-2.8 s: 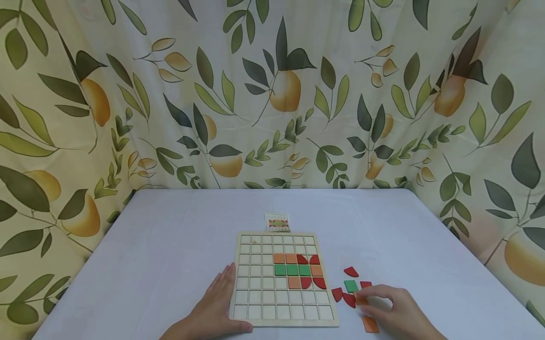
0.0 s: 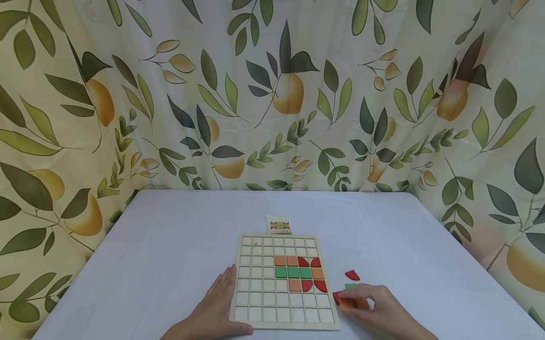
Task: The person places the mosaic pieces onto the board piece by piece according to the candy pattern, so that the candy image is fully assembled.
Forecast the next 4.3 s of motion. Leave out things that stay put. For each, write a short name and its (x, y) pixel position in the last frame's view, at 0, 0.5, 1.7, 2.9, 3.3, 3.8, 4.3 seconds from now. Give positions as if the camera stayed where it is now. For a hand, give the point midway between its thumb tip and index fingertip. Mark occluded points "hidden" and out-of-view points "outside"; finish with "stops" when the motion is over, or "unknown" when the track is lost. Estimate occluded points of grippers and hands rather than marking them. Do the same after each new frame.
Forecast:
orange square tile: (347, 303) (336, 296) (317, 287) (293, 282) (287, 282) (282, 283) (281, 284)
right hand: (348, 302) (339, 296) (319, 287) (299, 281) (292, 281) (287, 282) (287, 284)

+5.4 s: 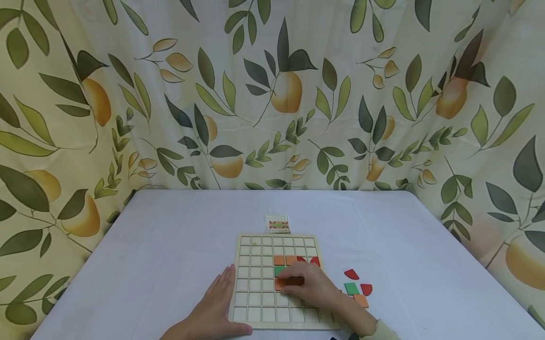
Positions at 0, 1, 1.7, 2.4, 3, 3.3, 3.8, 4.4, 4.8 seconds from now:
right hand: (288, 283) (334, 272) (356, 266) stops

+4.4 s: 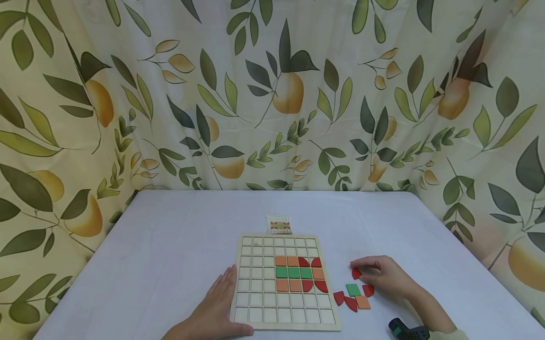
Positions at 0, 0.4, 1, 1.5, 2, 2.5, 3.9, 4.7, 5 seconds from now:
red quarter-circle tile: (356, 273) (354, 272) (343, 266) (332, 262) (321, 259) (310, 257) (282, 259) (270, 261) (271, 261)
right hand: (361, 270) (360, 269) (350, 262) (340, 259) (328, 256) (318, 254) (290, 257) (279, 258) (278, 258)

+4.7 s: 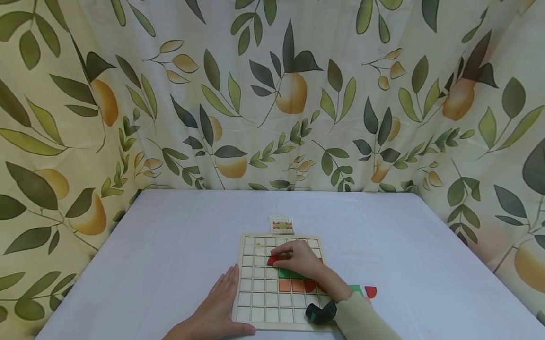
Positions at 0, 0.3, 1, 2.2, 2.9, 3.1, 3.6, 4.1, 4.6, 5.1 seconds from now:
right hand: (281, 258) (281, 258) (280, 259) (281, 259) (297, 264) (302, 266) (316, 267) (327, 270) (343, 274) (354, 280)

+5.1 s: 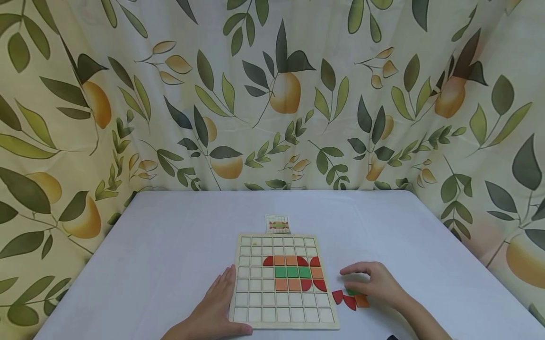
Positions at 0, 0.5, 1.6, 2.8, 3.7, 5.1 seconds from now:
green square tile: (352, 292) (351, 287) (349, 283) (325, 271) (302, 269) (281, 269)
right hand: (350, 278) (355, 285) (353, 282) (330, 270) (307, 268) (286, 267)

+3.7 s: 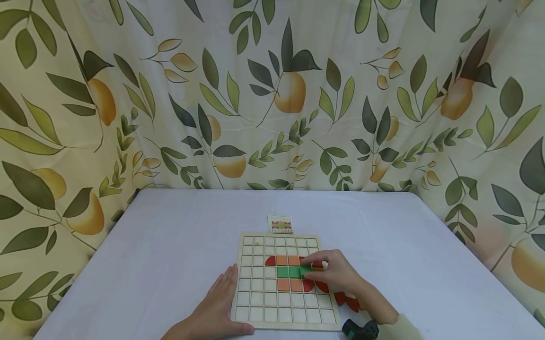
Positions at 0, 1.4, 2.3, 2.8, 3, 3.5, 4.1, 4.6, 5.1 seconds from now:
green square tile: (305, 270) (283, 269) (272, 270) stops
right hand: (310, 268) (289, 268) (276, 270) unknown

